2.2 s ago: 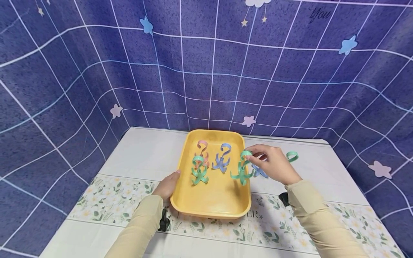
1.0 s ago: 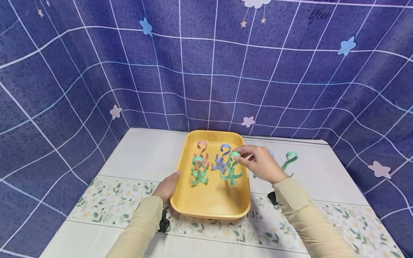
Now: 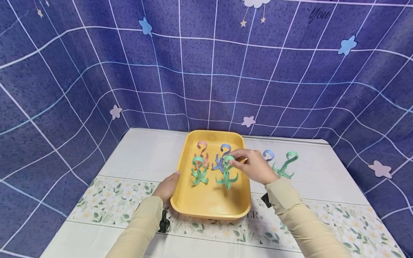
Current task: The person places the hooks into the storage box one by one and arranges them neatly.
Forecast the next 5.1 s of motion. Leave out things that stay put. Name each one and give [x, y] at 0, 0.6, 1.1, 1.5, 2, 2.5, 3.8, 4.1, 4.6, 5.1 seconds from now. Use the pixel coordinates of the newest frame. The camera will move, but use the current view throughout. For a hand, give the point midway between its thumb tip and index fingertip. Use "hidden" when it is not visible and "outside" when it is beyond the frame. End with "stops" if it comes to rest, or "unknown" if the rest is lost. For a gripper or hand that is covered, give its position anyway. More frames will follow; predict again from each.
right hand: [224, 160] [222, 161] [221, 162] [220, 164] [219, 163] [219, 164] [225, 163] [226, 162] [230, 160] [235, 156]

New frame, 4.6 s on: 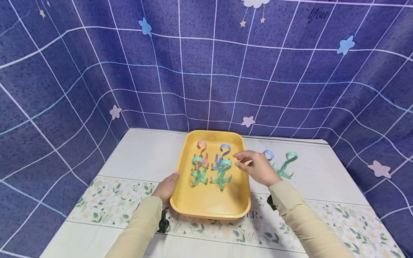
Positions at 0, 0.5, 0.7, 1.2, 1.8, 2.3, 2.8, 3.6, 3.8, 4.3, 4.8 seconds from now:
right hand: [230, 161] [235, 157] [237, 156] [241, 154] [249, 151] [255, 150] [263, 150] [276, 149] [279, 148] [286, 147] [287, 149]

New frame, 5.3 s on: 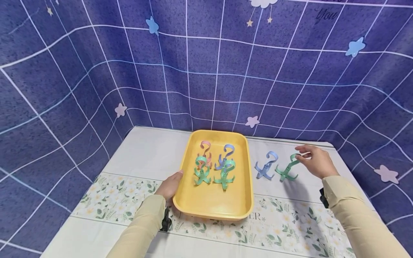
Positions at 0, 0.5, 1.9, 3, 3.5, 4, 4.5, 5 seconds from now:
green four-prong plastic hook: [289, 168] [289, 168] [291, 166] [299, 159] [294, 155] [294, 150] [292, 151] [281, 154]
right hand: [291, 153] [291, 156] [292, 155] [300, 144] [294, 140] [292, 136] [290, 134] [279, 137]

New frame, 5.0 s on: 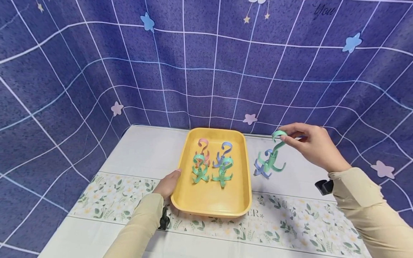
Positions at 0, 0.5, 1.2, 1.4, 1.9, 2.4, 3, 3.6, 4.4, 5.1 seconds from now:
green four-prong plastic hook: [274, 153] [263, 156] [240, 159] [232, 162] [220, 169] [211, 174] [205, 181] [202, 186] [197, 189] [195, 190]
right hand: [276, 134] [263, 136] [240, 140] [232, 142] [217, 151] [207, 159] [201, 167] [197, 174] [191, 179] [189, 180]

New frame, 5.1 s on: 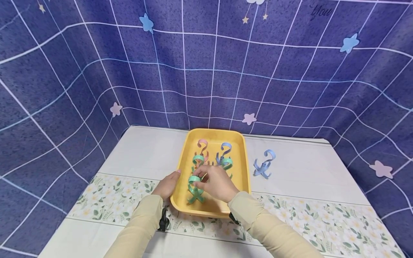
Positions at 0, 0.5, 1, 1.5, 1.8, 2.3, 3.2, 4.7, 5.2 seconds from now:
right hand: [189, 181] [189, 182] [193, 179] [203, 172] [210, 168] [224, 163] [242, 156] [266, 148] [264, 151]

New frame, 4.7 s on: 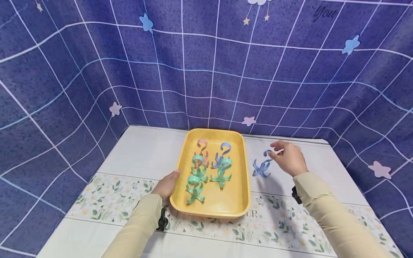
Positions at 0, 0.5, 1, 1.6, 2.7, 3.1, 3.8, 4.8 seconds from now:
blue four-prong plastic hook: [263, 165] [262, 164] [263, 165] [262, 166] [265, 171] [264, 169] [254, 169] [235, 182]
right hand: [266, 149] [264, 151] [264, 154] [264, 154] [268, 156] [267, 153] [256, 152] [234, 167]

